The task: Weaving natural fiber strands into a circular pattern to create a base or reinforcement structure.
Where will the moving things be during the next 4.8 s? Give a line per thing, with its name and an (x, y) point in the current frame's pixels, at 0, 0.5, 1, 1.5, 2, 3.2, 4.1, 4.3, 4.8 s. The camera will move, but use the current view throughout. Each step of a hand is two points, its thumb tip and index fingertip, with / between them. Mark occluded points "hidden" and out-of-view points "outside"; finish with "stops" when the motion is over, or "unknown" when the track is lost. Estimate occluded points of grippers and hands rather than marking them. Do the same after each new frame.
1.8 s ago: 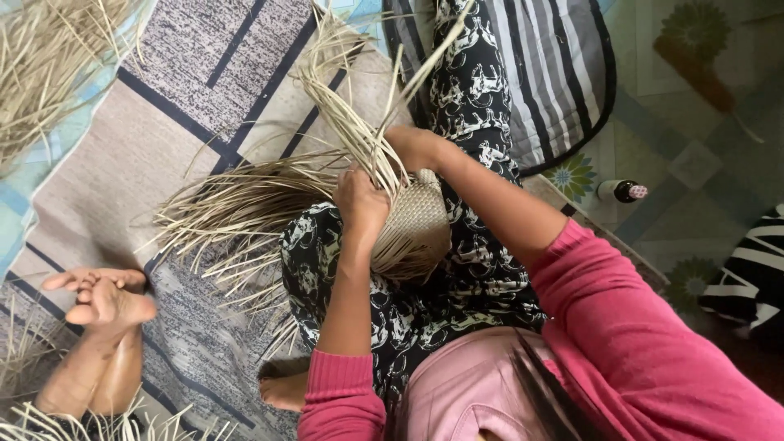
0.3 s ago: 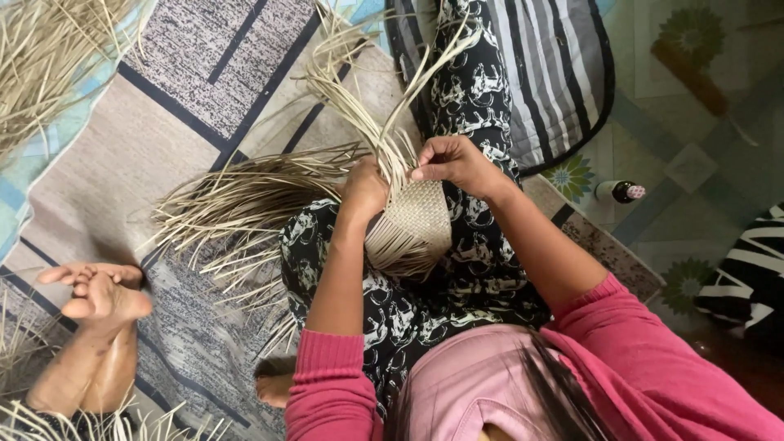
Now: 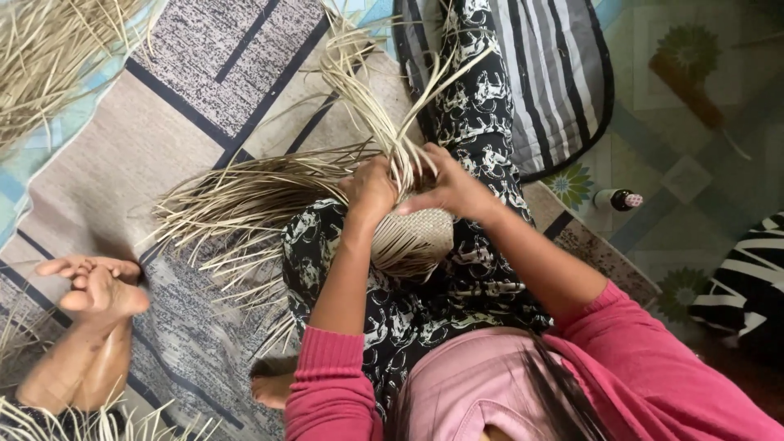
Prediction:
partly woven straw piece with long loose strands: (412, 230) (412, 223) (406, 222) (419, 212) (422, 214) (402, 207) (397, 209) (400, 208) (408, 206)
left hand: (393, 177)/(395, 174) (340, 136)/(330, 132) (409, 65)/(403, 66) (232, 89)/(231, 91) (142, 253)/(134, 255) (440, 190)/(441, 176) (463, 207)/(459, 189) (468, 209)/(462, 186) (462, 204)/(458, 187)
right hand: (397, 219)/(402, 183) (486, 229)/(489, 213) (422, 226)/(413, 173) (596, 296)/(586, 302) (498, 180)/(496, 183) (432, 156)/(433, 161) (430, 133)/(428, 140) (408, 157)/(411, 154) (432, 157)/(434, 153)

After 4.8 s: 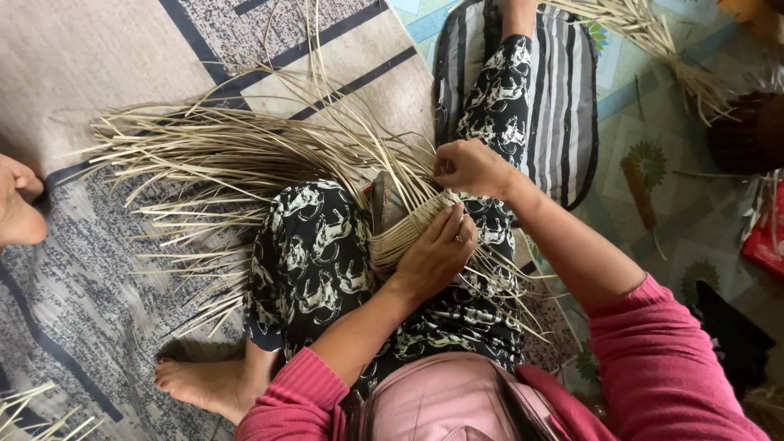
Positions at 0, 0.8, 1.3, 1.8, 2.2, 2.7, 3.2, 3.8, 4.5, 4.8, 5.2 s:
partly woven straw piece with long loose strands: (410, 225) (412, 226) (449, 231) (447, 229) (435, 230) (450, 223) (443, 229) (449, 228) (446, 228) (445, 233) (441, 239)
left hand: (470, 237)/(469, 220) (472, 238)/(475, 220) (449, 215)/(447, 208) (396, 215)/(390, 221) (375, 231)/(357, 221) (418, 209)/(423, 206) (408, 228)/(418, 218) (413, 231)/(425, 221) (409, 231)/(421, 220) (416, 232)/(417, 223) (414, 232)/(414, 231)
right hand: (438, 181)/(439, 178) (441, 188)/(432, 171) (316, 317)/(315, 311) (410, 313)/(388, 299) (471, 199)/(462, 191) (477, 196)/(461, 191) (490, 212)/(459, 189) (437, 197)/(437, 188) (479, 184)/(473, 169) (483, 259)/(468, 269) (475, 249)/(459, 191)

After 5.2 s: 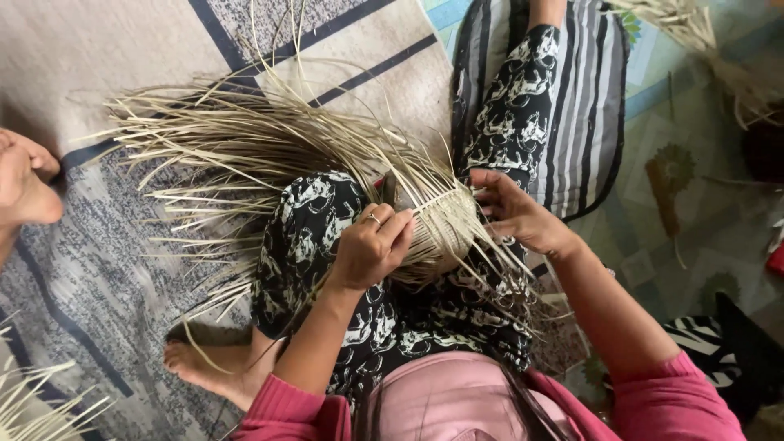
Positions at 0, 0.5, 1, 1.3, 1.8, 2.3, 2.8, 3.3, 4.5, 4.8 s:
partly woven straw piece with long loose strands: (437, 225) (434, 224) (431, 225) (434, 226) (435, 224) (425, 229) (419, 235) (416, 240) (404, 235) (412, 219)
left hand: (409, 216)/(410, 215) (406, 216)/(406, 217) (408, 215)/(408, 217) (407, 214)/(408, 217) (409, 218)/(406, 219) (397, 226)/(392, 228) (391, 227)/(389, 222) (394, 229)/(386, 214) (341, 189)/(338, 183) (248, 133)/(243, 136)
right hand: (472, 238)/(460, 178) (445, 218)/(441, 164) (447, 184)/(438, 165) (451, 206)/(455, 166) (444, 195)/(448, 162) (429, 222)/(446, 153) (425, 231)/(430, 187) (413, 237)/(412, 212) (373, 221)/(386, 192) (368, 198)/(383, 167)

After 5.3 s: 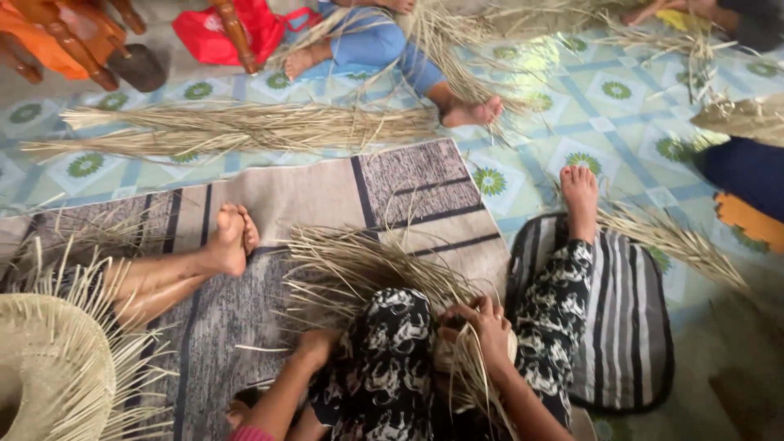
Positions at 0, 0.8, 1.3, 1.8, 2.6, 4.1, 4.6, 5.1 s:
partly woven straw piece with long loose strands: (463, 348) (462, 351) (467, 361) (470, 330) (498, 354) (500, 353) (496, 355) (493, 357)
small dark bottle with white label: hidden hidden hidden hidden outside (520, 298) (508, 295) (505, 301)
left hand: (337, 340)/(331, 342) (457, 323)/(449, 311) (456, 330)/(445, 318) (457, 313)/(445, 311) (480, 328)/(468, 312) (481, 330)/(469, 309) stops
right hand: (436, 334)/(443, 317) (441, 330)/(457, 303) (487, 272)/(483, 284) (492, 211)/(501, 179) (663, 430)/outside (535, 285)/(526, 297) (521, 282)/(514, 295) (529, 291)/(519, 303)

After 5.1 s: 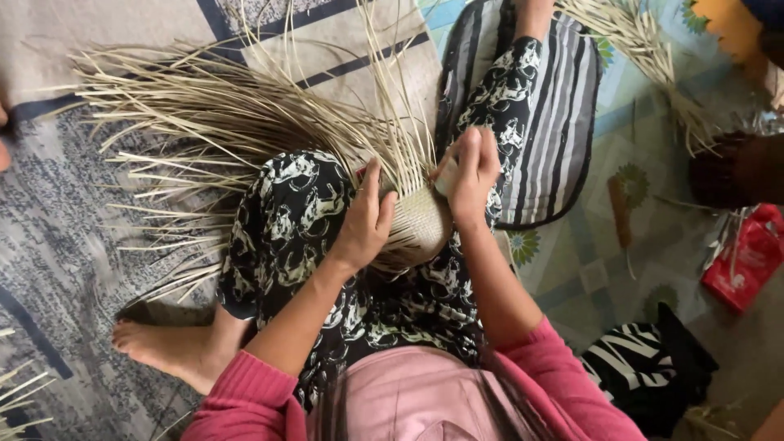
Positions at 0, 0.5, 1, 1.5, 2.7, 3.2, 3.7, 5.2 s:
small dark bottle with white label: (450, 174) (454, 171) (441, 165) (442, 168) (433, 238) (435, 238) (429, 240) (416, 217)
right hand: (479, 138)/(458, 153) (482, 145)/(460, 159) (457, 126)/(445, 145) (459, 129)/(445, 144) (454, 223)/(436, 221) (456, 223)/(437, 220) (445, 224)/(429, 221) (422, 183)/(410, 194)

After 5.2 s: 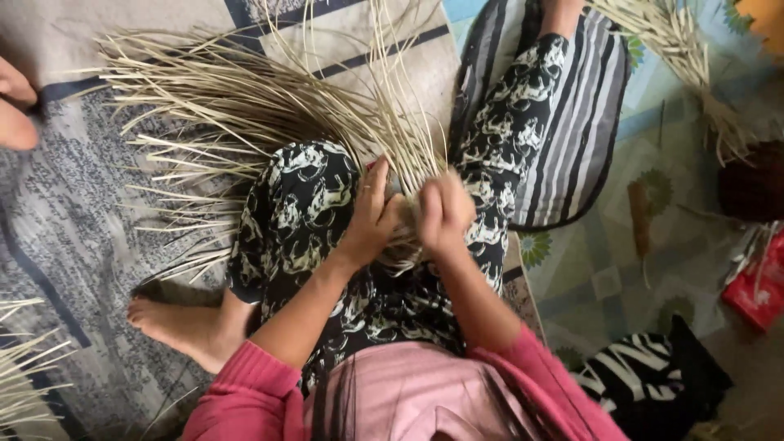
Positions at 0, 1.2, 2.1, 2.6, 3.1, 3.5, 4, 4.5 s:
small dark bottle with white label: (425, 214) (483, 171) (459, 185) (457, 172) (455, 175) (455, 210) (457, 212) (454, 230)
right hand: (432, 181)/(419, 191) (519, 133)/(476, 127) (471, 150)/(460, 144) (472, 138)/(459, 134) (463, 144)/(454, 139) (473, 180)/(458, 179) (475, 184)/(461, 187) (471, 210)/(459, 203)

